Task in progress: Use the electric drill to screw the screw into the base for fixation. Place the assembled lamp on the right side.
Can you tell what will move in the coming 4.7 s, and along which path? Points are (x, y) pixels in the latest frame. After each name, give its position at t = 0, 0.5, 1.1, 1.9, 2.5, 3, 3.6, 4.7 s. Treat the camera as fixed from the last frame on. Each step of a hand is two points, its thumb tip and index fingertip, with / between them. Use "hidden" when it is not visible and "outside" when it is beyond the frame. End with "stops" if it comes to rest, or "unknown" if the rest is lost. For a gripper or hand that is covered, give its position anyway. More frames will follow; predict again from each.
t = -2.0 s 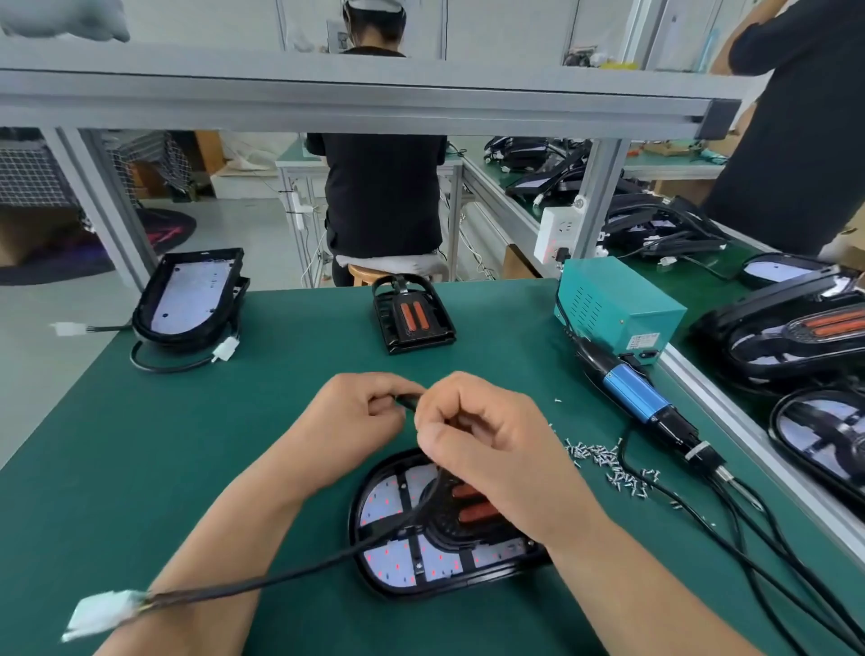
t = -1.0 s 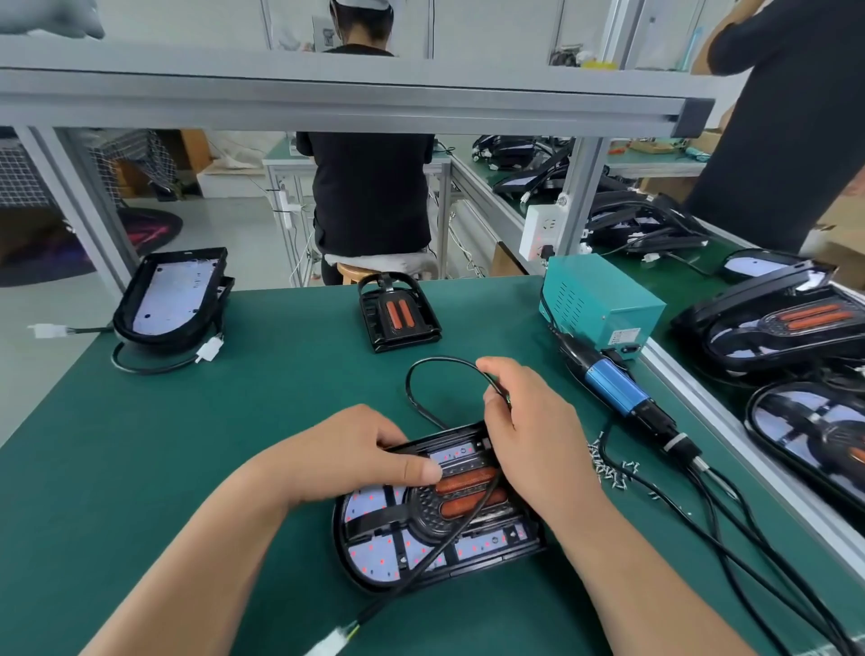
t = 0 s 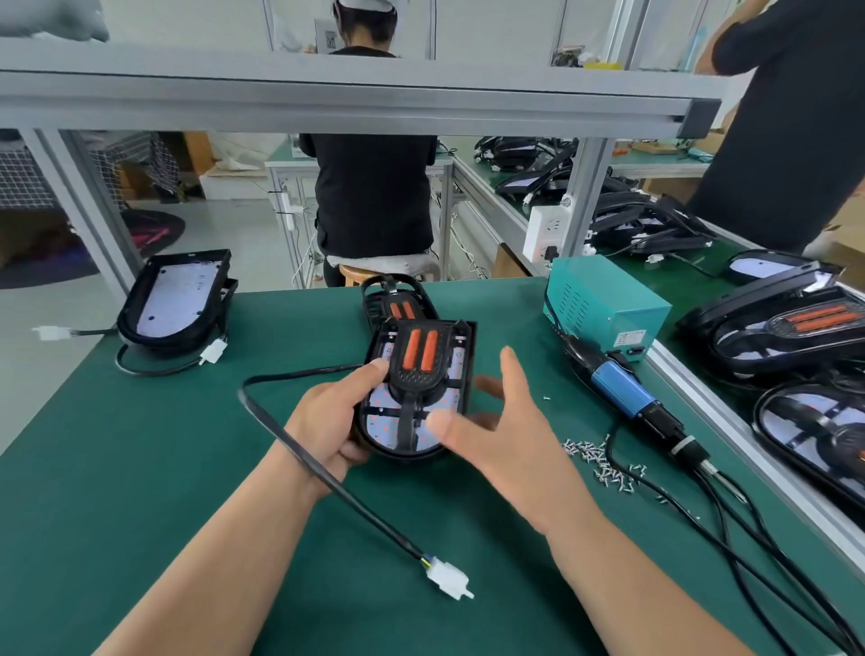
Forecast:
assembled black lamp with orange strips and cable: (415, 385) (391, 371) (431, 381) (624, 280) outside outside outside hidden
left hand: (387, 365)/(397, 392) (361, 354)/(362, 382) (394, 354)/(410, 389) (381, 383)/(394, 401) (381, 383)/(397, 401) (380, 385)/(397, 404) (377, 388)/(394, 395) (334, 381)/(348, 349)
right hand: (427, 421)/(498, 340) (401, 478)/(404, 485) (449, 403)/(452, 403) (632, 319)/(629, 329) outside outside (857, 327)/outside (309, 334)/(307, 334)

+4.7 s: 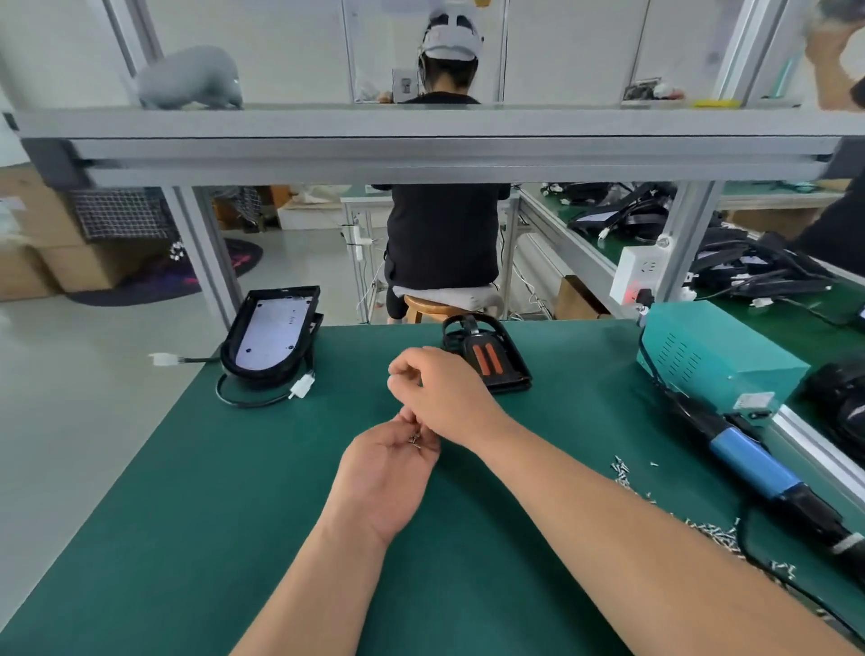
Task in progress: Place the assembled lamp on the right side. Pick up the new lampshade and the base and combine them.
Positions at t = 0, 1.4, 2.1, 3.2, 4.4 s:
black lamp base with white LED board: (270, 333) (332, 298) (448, 409) (479, 495) (479, 496)
left hand: (422, 429)/(436, 396) (375, 423)/(376, 401) (392, 385)/(402, 418) (440, 438)/(384, 464) (433, 436)/(379, 461)
right hand: (398, 378)/(394, 376) (358, 324)/(351, 339) (441, 450)/(437, 452) (502, 353)/(512, 349) (480, 374)/(502, 366)

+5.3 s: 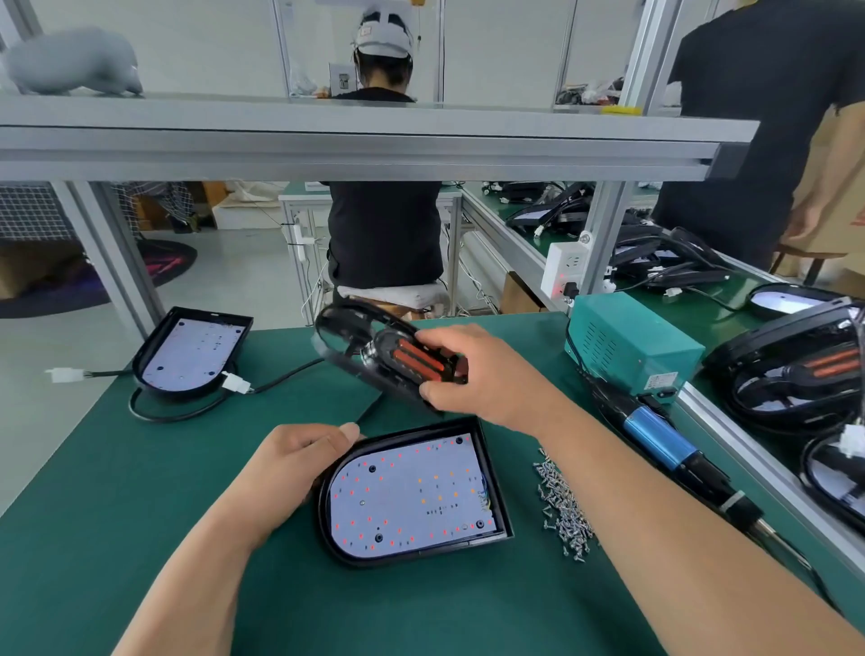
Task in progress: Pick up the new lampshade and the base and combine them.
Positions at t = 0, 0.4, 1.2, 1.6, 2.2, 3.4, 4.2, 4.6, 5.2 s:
black lamp base with white LED board: (412, 494) (413, 504) (409, 494) (410, 491) (415, 492) (428, 503) (428, 503) (429, 505) (433, 511)
black lampshade with two orange strips: (392, 354) (407, 449) (416, 475) (419, 477) (422, 486) (436, 497) (436, 497) (437, 501) (442, 507)
left hand: (357, 423)/(368, 455) (312, 401)/(346, 440) (358, 426)/(345, 473) (362, 433)/(372, 446) (363, 445)/(374, 449) (369, 453)/(367, 466) (375, 444)/(368, 472) (372, 448)/(367, 469) (386, 467)/(383, 469)
right hand: (424, 389)/(411, 355) (458, 469)/(431, 410) (466, 482)/(430, 423) (469, 489)/(435, 434) (458, 510)/(433, 437) (480, 522)/(451, 462) (477, 519)/(452, 462) (479, 517)/(451, 461) (485, 441)/(487, 456)

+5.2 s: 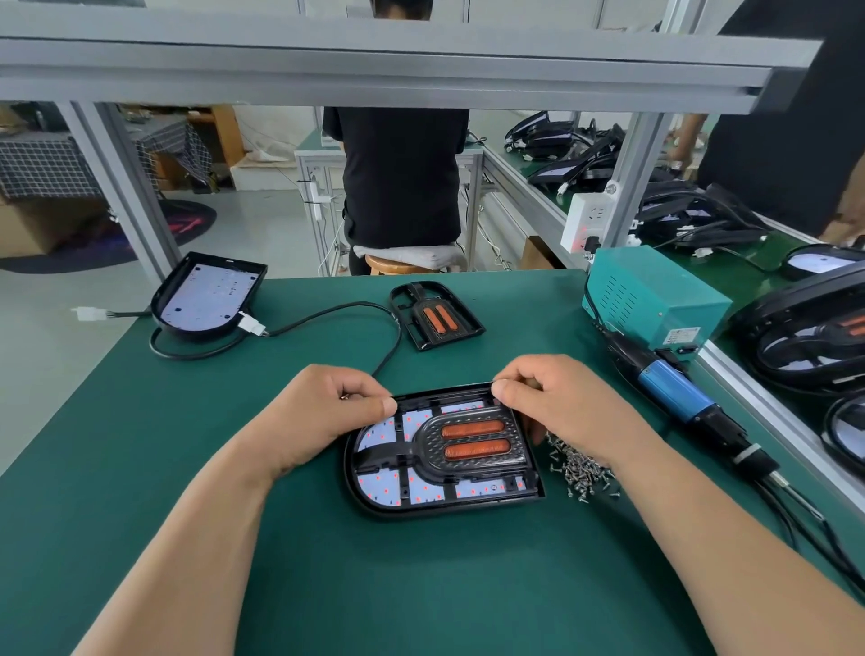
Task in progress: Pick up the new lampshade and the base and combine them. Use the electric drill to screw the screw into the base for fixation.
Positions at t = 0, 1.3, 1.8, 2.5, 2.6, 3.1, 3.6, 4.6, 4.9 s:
blue and black electric screwdriver: (684, 398) (684, 398) (684, 398) (670, 387) (671, 387) (661, 371) (633, 333) (584, 323) (543, 362)
left hand: (394, 404)/(392, 408) (382, 417)/(389, 419) (356, 373)/(372, 387) (339, 361)/(355, 352) (336, 357)/(353, 349) (342, 353)/(355, 356) (352, 350)/(371, 359) (386, 370)/(396, 374) (407, 396)/(414, 399)
right hand: (494, 385)/(495, 400) (441, 465)/(439, 376) (450, 473)/(443, 384) (631, 396)/(676, 374) (639, 407)/(672, 371) (651, 384)/(676, 384) (624, 300)/(601, 315) (610, 279)/(575, 304) (558, 310)/(535, 337)

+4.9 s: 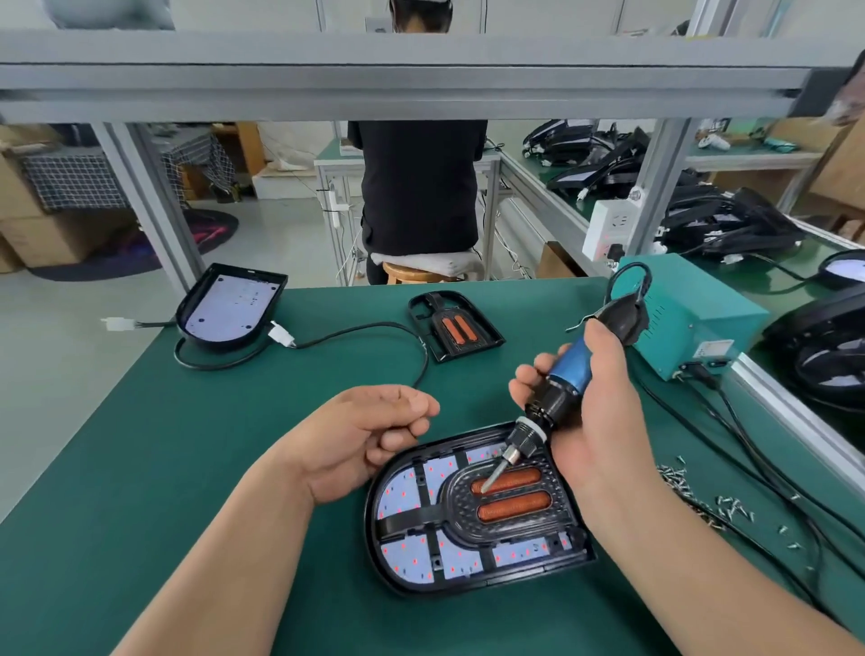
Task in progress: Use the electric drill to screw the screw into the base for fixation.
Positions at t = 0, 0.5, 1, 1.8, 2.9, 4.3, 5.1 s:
black lamp base with white LED board: (473, 510) (473, 510) (473, 510) (476, 487) (469, 489) stops
black lampshade with two orange strips: (481, 505) (481, 505) (481, 505) (484, 482) (479, 483) stops
blue and black electric screwdriver: (568, 377) (617, 339) (623, 328) (614, 308) (574, 339) (573, 348) (539, 360)
small silver screw: hidden hidden hidden (434, 407) (440, 407) (435, 440) (433, 464)
left hand: (427, 410)/(434, 413) (420, 409)/(431, 399) (422, 410)/(431, 400) (429, 416)/(440, 405) (432, 420)/(442, 407) (418, 448)/(429, 444) (418, 452)/(431, 446)
right hand: (583, 323)/(559, 350) (644, 291)/(606, 307) (623, 285)/(615, 291) (597, 259)/(607, 261) (555, 298)/(566, 301) (558, 299)/(559, 297) (507, 328)/(518, 308)

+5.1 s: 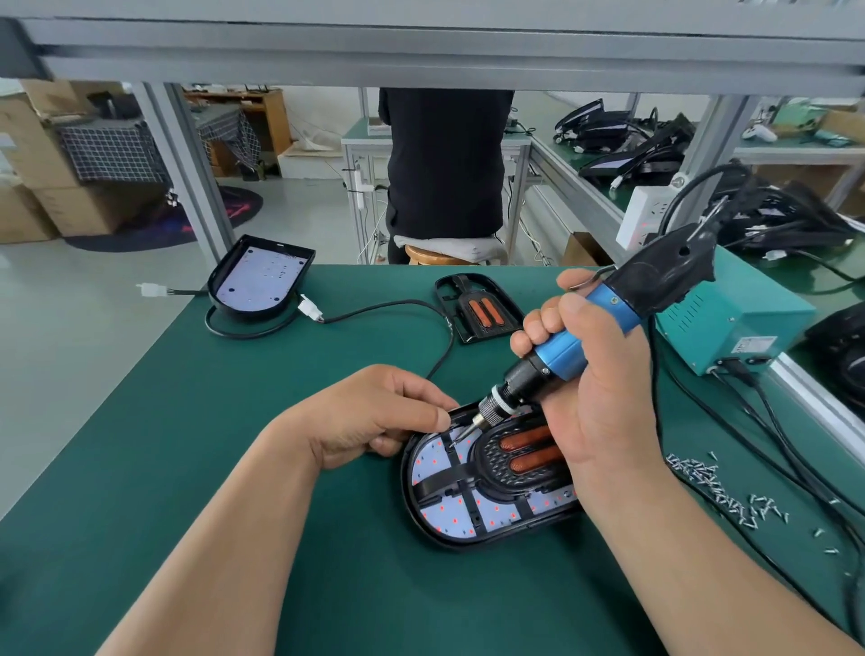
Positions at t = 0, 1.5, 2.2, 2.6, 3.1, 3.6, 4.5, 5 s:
blue and black electric screwdriver: (585, 335) (613, 325) (627, 330) (627, 327) (618, 327) (611, 327) (720, 309) (713, 310)
small silver screw: hidden hidden hidden (461, 390) (463, 393) (462, 392) (550, 388) (555, 402)
left hand: (444, 428)/(456, 423) (431, 394)/(454, 400) (451, 382)/(463, 389) (453, 401)/(465, 392) (457, 403)/(468, 391) (458, 407)/(465, 390) (477, 418)/(484, 412) (481, 419)/(484, 413)
right hand: (545, 305)/(557, 287) (590, 286)/(592, 268) (614, 286)/(616, 281) (621, 280)/(623, 280) (609, 283)/(613, 285) (610, 278)/(605, 288) (718, 257)/(716, 267) (701, 262)/(701, 261)

